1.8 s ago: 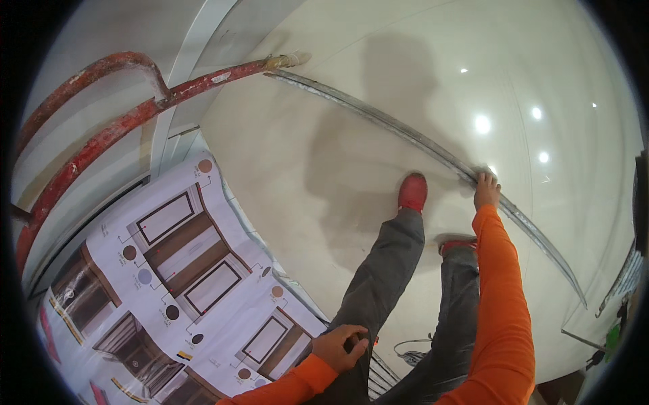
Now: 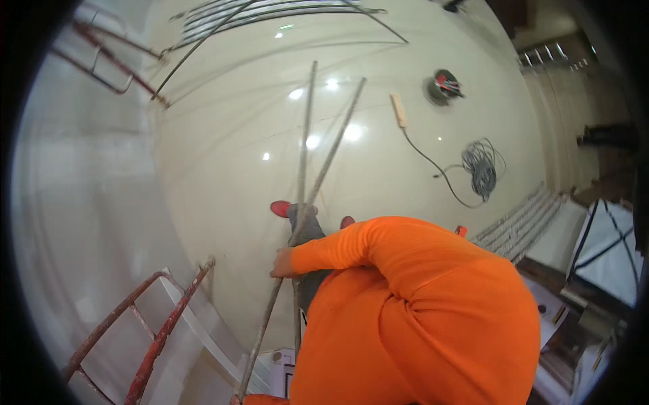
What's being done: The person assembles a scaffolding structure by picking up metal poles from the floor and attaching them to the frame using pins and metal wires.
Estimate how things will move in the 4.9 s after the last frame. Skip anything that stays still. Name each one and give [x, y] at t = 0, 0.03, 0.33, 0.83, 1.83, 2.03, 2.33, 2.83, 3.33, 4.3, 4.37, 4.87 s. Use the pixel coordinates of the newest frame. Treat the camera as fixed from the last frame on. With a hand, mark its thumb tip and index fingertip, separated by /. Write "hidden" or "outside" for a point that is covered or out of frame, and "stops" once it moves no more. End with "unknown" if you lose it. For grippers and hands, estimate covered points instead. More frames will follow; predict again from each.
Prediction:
grey metal cross brace (pair of pivoted poles): [301, 221] [300, 225] [306, 247] [322, 256] [379, 316] [398, 302] [422, 279] [429, 269] [426, 276] [370, 269] [368, 269] [367, 261]
left hand: [206, 386]/[211, 382] [207, 385]/[212, 381] [213, 381]/[216, 374] [210, 392]/[212, 383] [333, 372]/[321, 373] [350, 365]/[335, 368] [348, 364]/[332, 369] [335, 340]/[318, 345] [335, 352]/[320, 358] [279, 327]/[263, 332] [277, 326]/[261, 331] [280, 316]/[263, 322]
right hand: [284, 274]/[279, 272] [285, 276]/[280, 275] [291, 314]/[288, 313] [300, 322]/[298, 320] [374, 270]/[375, 263] [392, 265]/[390, 258] [397, 246]/[399, 240] [400, 240]/[406, 230] [389, 238]/[401, 233] [359, 240]/[375, 238] [360, 239]/[375, 237] [358, 226]/[373, 224]

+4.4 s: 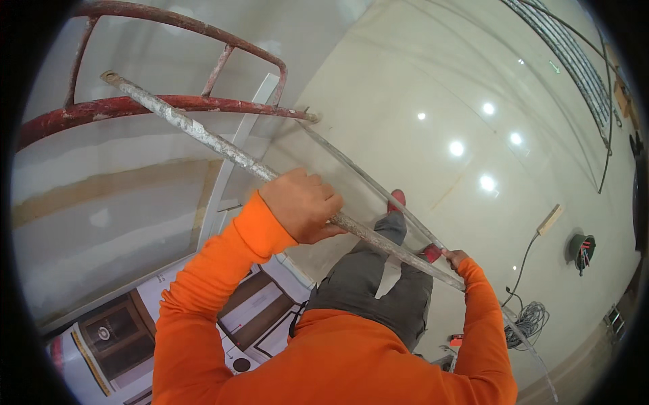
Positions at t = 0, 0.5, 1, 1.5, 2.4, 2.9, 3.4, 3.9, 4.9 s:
grey metal cross brace (pair of pivoted poles): [456, 283] [466, 284] [457, 284] [445, 276] [438, 261] [447, 235] [446, 232] [469, 218] [451, 210]
red scaffolding frame: [152, 56] [152, 56] [152, 56] [152, 56] [152, 56] [152, 56] outside outside outside
left hand: [344, 227]/[326, 211] [362, 223]/[343, 206] [326, 212]/[313, 194] [327, 212]/[311, 194] [326, 216]/[308, 196] [60, 119]/[36, 138] unknown
right hand: [443, 249]/[451, 262] [455, 239]/[465, 253] [442, 231]/[451, 247] [438, 235]/[446, 250] [423, 274]/[425, 267] [439, 259]/[446, 254] [437, 256]/[445, 251] [456, 246]/[461, 249] [432, 244]/[435, 244]

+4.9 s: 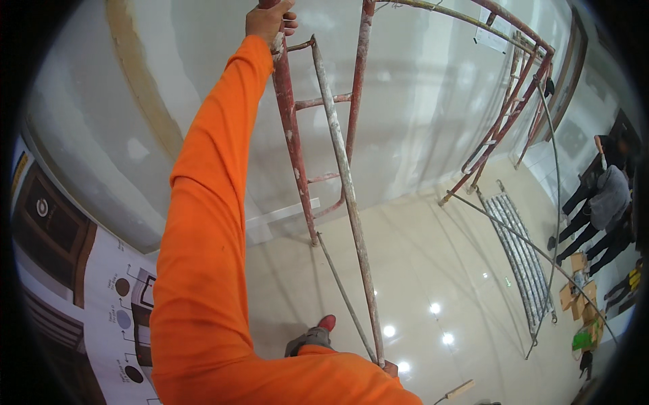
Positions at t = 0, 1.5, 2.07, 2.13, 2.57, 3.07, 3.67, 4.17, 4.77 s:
grey metal cross brace (pair of pivoted poles): [380, 359] [365, 363] [358, 354] [359, 355] [365, 346] stops
red scaffolding frame: [360, 96] [358, 98] [382, 98] [380, 96] [375, 86] stops
thin metal tie wire: [383, 5] [383, 5] [383, 5] [383, 5] [383, 5] [383, 5] outside outside outside
left hand: outside/[290, 15] [275, 3]/[292, 12] [274, 22]/[296, 31] [270, 23]/[295, 31] [211, 10]/[226, 5] [288, 4]/[297, 3] [384, 15]/[395, 21] [389, 17]/[398, 20] outside
right hand: [372, 363]/[372, 365] [360, 373]/[361, 369] [365, 373]/[364, 369] [367, 372]/[364, 369] [419, 339]/[416, 335] [482, 89]/[480, 88] [444, 0]/[448, 1] [393, 17]/[404, 18] outside

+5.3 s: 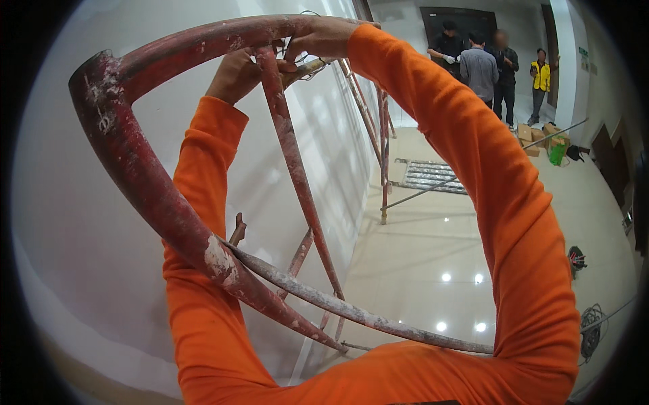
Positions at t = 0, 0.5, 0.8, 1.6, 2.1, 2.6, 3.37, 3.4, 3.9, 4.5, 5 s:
thin metal tie wire: [304, 61] [313, 61] [309, 74] [332, 86] hidden hidden [382, 394] [380, 393] [396, 374] [368, 359] [380, 362]
left hand: [278, 66]/[280, 57] [282, 57]/[281, 56] [267, 72]/[278, 70] [275, 95]/[289, 90] [212, 67]/[219, 72] [182, 193]/[192, 191] [362, 404]/outside [359, 403]/outside [379, 391]/[386, 390] [325, 336]/[326, 336] [346, 331]/[349, 330]
right hand: [290, 55]/[281, 56] [321, 81]/[321, 74] [344, 81]/[340, 88] [328, 77]/[322, 81] [414, 81]/[412, 86] [614, 321]/[612, 317] [417, 397]/[412, 398] [415, 397]/[410, 398] [426, 374]/[424, 378] [382, 365]/[387, 369] [398, 348]/[393, 351]

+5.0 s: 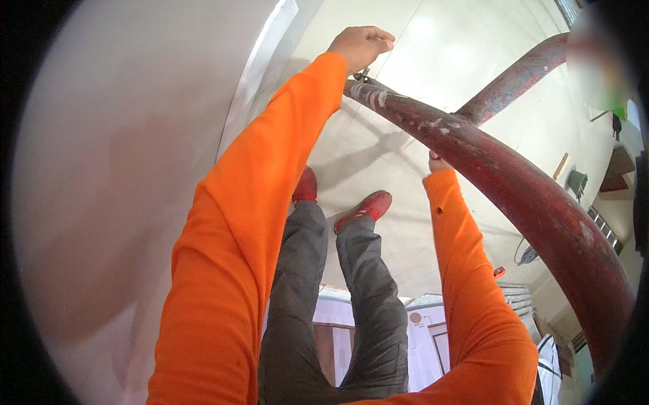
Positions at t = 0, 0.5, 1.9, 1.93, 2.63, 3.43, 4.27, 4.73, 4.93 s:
thin metal tie wire: [411, 137] [423, 48] [453, 67] [430, 48] [341, 100] [332, 53] [351, 72] [337, 112] [330, 114]
left hand: [386, 46]/[388, 43] [401, 27]/[375, 4] [379, 48]/[385, 50] [376, 38]/[383, 39] [318, 91]/[327, 89] [331, 80]/[331, 74] [324, 69]/[326, 67] [337, 116]/[337, 118] [334, 116]/[336, 124]
right hand: [454, 127]/[441, 127] [433, 101]/[430, 107] [458, 101]/[453, 98] [455, 102]/[449, 100] [317, 131]/[308, 135] [295, 72]/[276, 74] [394, 92]/[396, 87] [332, 114]/[312, 116] [330, 119]/[299, 130]

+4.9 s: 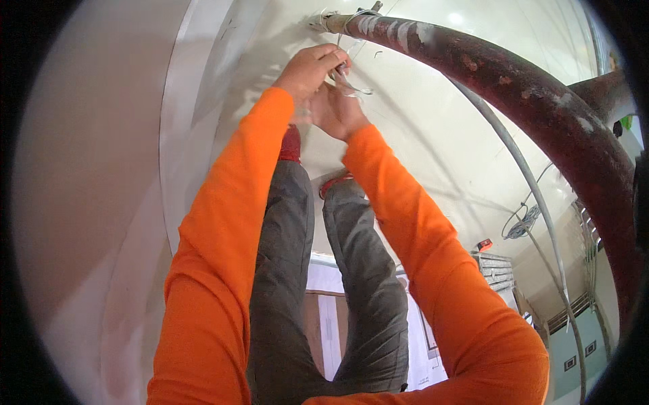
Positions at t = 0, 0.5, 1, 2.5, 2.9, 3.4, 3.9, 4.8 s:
thin metal tie wire: [342, 56] [356, 69] [367, 35] [375, 21] [373, 31] [382, 9] [398, 16] [402, 20]
left hand: [347, 58]/[348, 68] [360, 49]/[362, 47] [339, 36]/[335, 50] outside/[396, 7] [391, 12]/[387, 12] outside/[370, 0] [400, 2]/[394, 6] [417, 0]/outside
right hand: [340, 62]/[300, 72] [384, 71]/[390, 52] [401, 61]/[397, 54] [423, 46]/[420, 45] [459, 36]/[450, 29] [473, 92]/[471, 84] [413, 17]/[413, 21] [426, 25]/[431, 32]

